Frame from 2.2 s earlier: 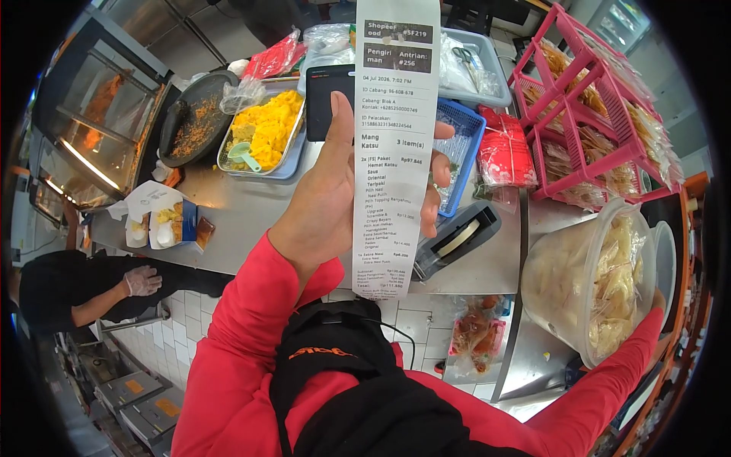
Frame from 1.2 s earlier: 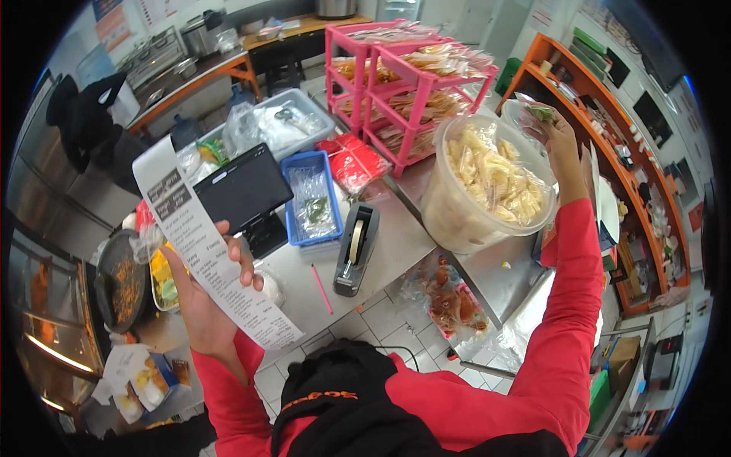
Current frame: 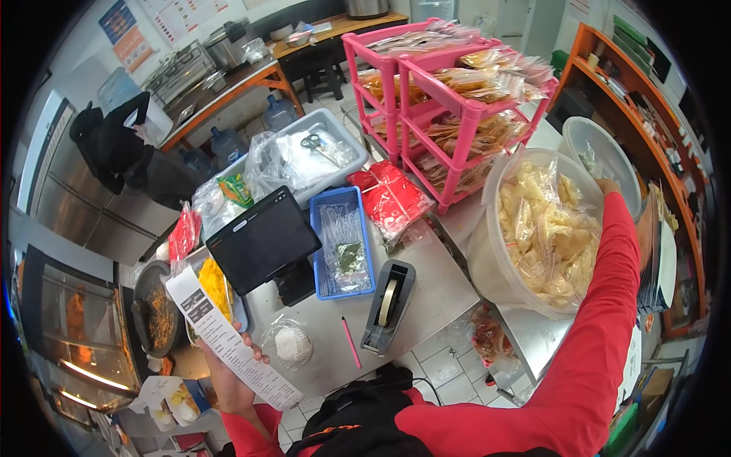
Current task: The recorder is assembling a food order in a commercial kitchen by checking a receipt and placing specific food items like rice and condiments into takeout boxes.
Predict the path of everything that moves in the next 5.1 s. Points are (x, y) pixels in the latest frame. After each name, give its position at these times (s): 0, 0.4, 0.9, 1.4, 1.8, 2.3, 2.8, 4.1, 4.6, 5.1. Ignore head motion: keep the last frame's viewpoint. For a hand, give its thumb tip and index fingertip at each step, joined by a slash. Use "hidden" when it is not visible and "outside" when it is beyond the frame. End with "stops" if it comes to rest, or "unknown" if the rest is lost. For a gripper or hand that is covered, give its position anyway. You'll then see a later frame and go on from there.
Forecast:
long printed order receipt: (227, 345) (213, 361) (218, 365) (221, 381) (225, 397) (234, 401) (230, 410) outside outside outside
small packet of green leaves: hidden hidden (610, 144) (598, 152) (611, 174) hidden hidden hidden (151, 414) (168, 422)
small packet of green leaves: hidden hidden (616, 145) (607, 154) (618, 179) hidden hidden hidden (139, 423) (133, 408)
left hand: (196, 340)/(235, 326) (186, 357)/(219, 339) (187, 362)/(222, 342) (187, 376)/(226, 358) (194, 392)/(227, 374) (202, 398)/(240, 384) (202, 408)/(231, 392) outside outside/(178, 456) outside/(179, 453)
right hand: (587, 175)/(586, 173) (587, 167)/(590, 164) (615, 142)/(618, 141) (609, 149)/(610, 155) (611, 159)/(622, 168) (523, 176)/(528, 159) (514, 152)/(516, 144) (160, 415)/(156, 411) (148, 415)/(139, 410) (151, 391)/(139, 387)

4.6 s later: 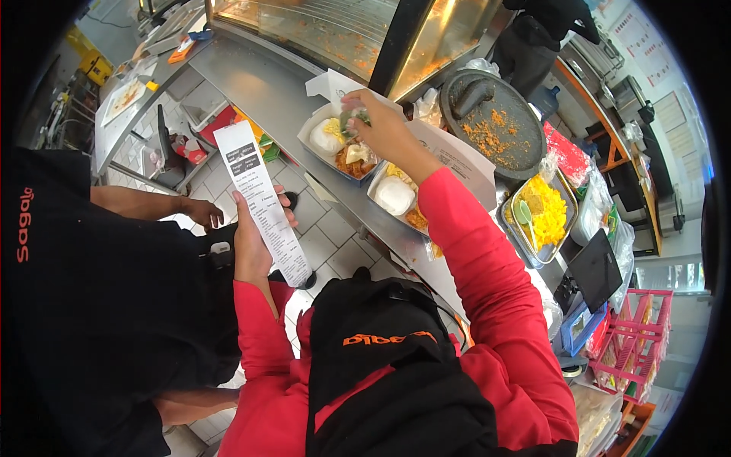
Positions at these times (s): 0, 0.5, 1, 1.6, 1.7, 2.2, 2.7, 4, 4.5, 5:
long printed order receipt: (264, 206) (265, 204) (333, 186) (521, 252) (552, 278) (601, 355) (605, 368) (606, 357) stops
small packet of green leaves: (352, 123) (332, 149) stops
small packet of green leaves: (361, 117) (459, 141) (440, 171) (452, 192) (454, 195) (465, 216) stops
small pale yellow condiment packet: (415, 175) (424, 186) (424, 186) hidden hidden hidden hidden hidden hidden hidden
left hand: (235, 190)/(282, 188) (240, 186)/(283, 184) (303, 156)/(354, 167) (509, 200)/(554, 241) (550, 228)/(581, 267) (620, 317)/(622, 348) (624, 338)/(625, 362) (621, 326)/(621, 352) (619, 325)/(623, 346) (621, 328)/(622, 354)
right hand: (352, 119)/(352, 99) (445, 148)/(453, 129) (433, 181)/(431, 171) (472, 306)/(473, 303) (490, 335)/(491, 332) (494, 397)/(496, 395) (494, 395)/(497, 390) (503, 385)/(500, 379) stops

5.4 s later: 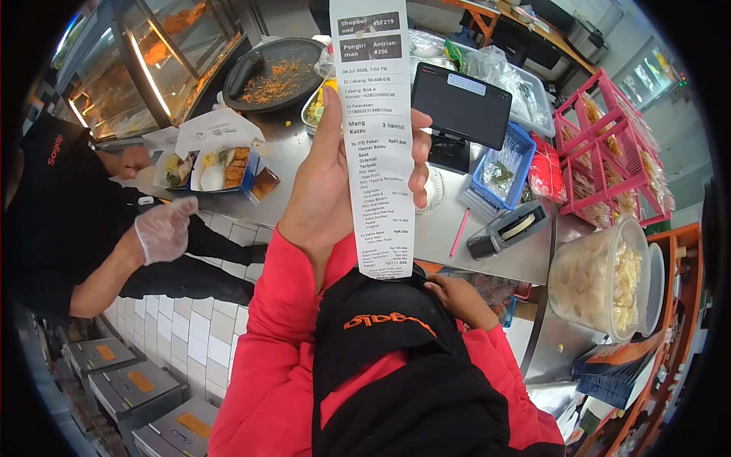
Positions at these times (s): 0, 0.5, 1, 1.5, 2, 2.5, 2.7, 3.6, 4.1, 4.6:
long printed order receipt: (378, 137) (385, 138) (395, 138) (379, 137) (326, 144) (293, 144) (301, 139) (297, 149) (296, 140) (301, 137)
left hand: (316, 92)/(428, 121) (326, 91)/(436, 123) (342, 90)/(443, 123) (322, 94)/(424, 125) (289, 116)/(349, 126) (259, 119)/(311, 117) (268, 117)/(318, 116) (263, 126)/(307, 129) (269, 118)/(308, 124) (274, 115)/(313, 122)
right hand: (429, 285)/(431, 282) (430, 286)/(432, 283) (431, 287)/(434, 285) (438, 283)/(439, 275) (510, 231)/(509, 225) (559, 188)/(557, 180) (563, 169)/(568, 164) (614, 95)/(613, 94) (619, 96)/(619, 97) (628, 77)/(630, 77)

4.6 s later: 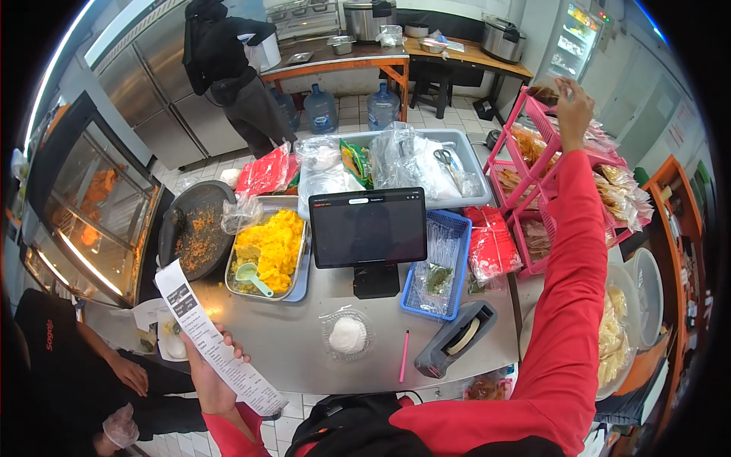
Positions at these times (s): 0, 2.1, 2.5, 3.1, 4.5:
long printed order receipt: (214, 346) (166, 433) (173, 423) (173, 381) (137, 405)
dark brown sauce packet: (545, 95) hidden hidden (234, 446) (178, 355)
dark brown sauce packet: (548, 97) hidden hidden outside (145, 420)
left hand: (185, 333)/(218, 328) (145, 431)/(166, 420) (146, 419)/(179, 405) (211, 425)/(202, 398) (148, 420)/(151, 417)

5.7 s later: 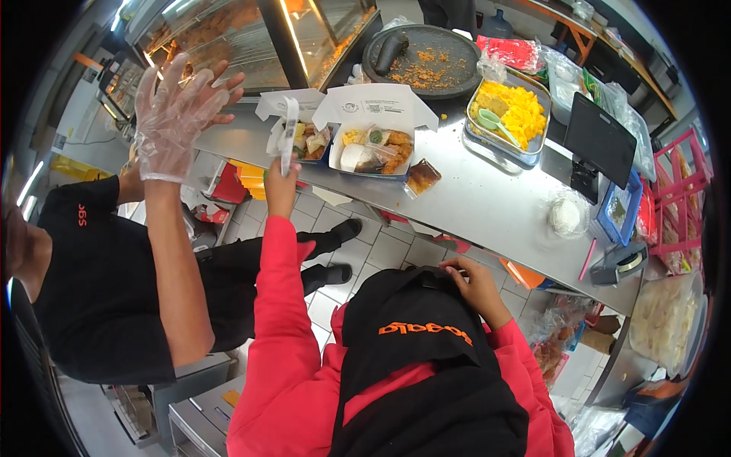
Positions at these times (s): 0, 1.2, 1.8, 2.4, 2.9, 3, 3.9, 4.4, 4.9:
long printed order receipt: (288, 135) (541, 260) (534, 236) (544, 243) (550, 238) (549, 239) (537, 298) (421, 403) (403, 442)
dark brown sauce packet: (286, 146) (362, 165) (362, 165) hidden hidden hidden hidden hidden hidden
left hand: (296, 164)/(294, 158) (529, 234)/(559, 242) (498, 211)/(555, 203) (494, 222)/(569, 210) (515, 223)/(572, 220) (514, 224)/(571, 221) (486, 286)/(572, 281) (358, 393)/(470, 392) (352, 428)/(448, 440)
right hand: (451, 268)/(447, 264) (528, 290)/(523, 289) (533, 283)/(521, 283) (556, 310)/(554, 304) (539, 308)/(554, 296) (538, 309)/(554, 299) (533, 345)/(541, 334) (446, 418)/(452, 413) (430, 445)/(434, 442)

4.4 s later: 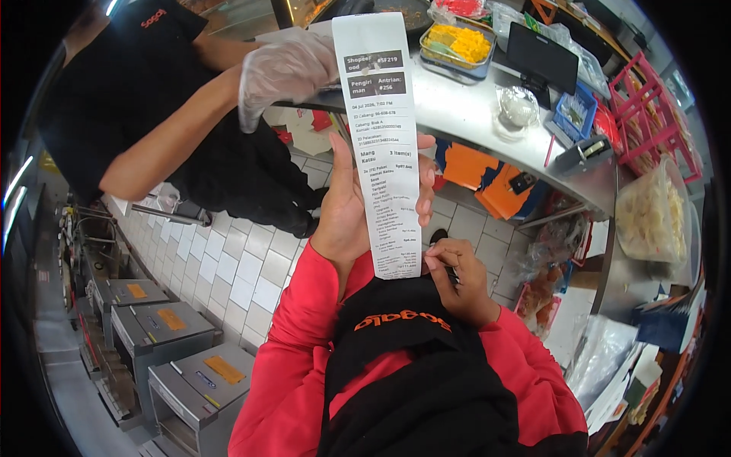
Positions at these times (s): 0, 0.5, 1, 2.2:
long printed order receipt: (385, 151) (375, 215) (394, 207) (372, 211)
left hand: (321, 133)/(432, 139) (314, 186)/(427, 200) (330, 174)/(444, 194) (311, 180)/(427, 197)
right hand: (431, 261)/(435, 246) (420, 311)/(423, 300) (438, 299)/(441, 289) unknown

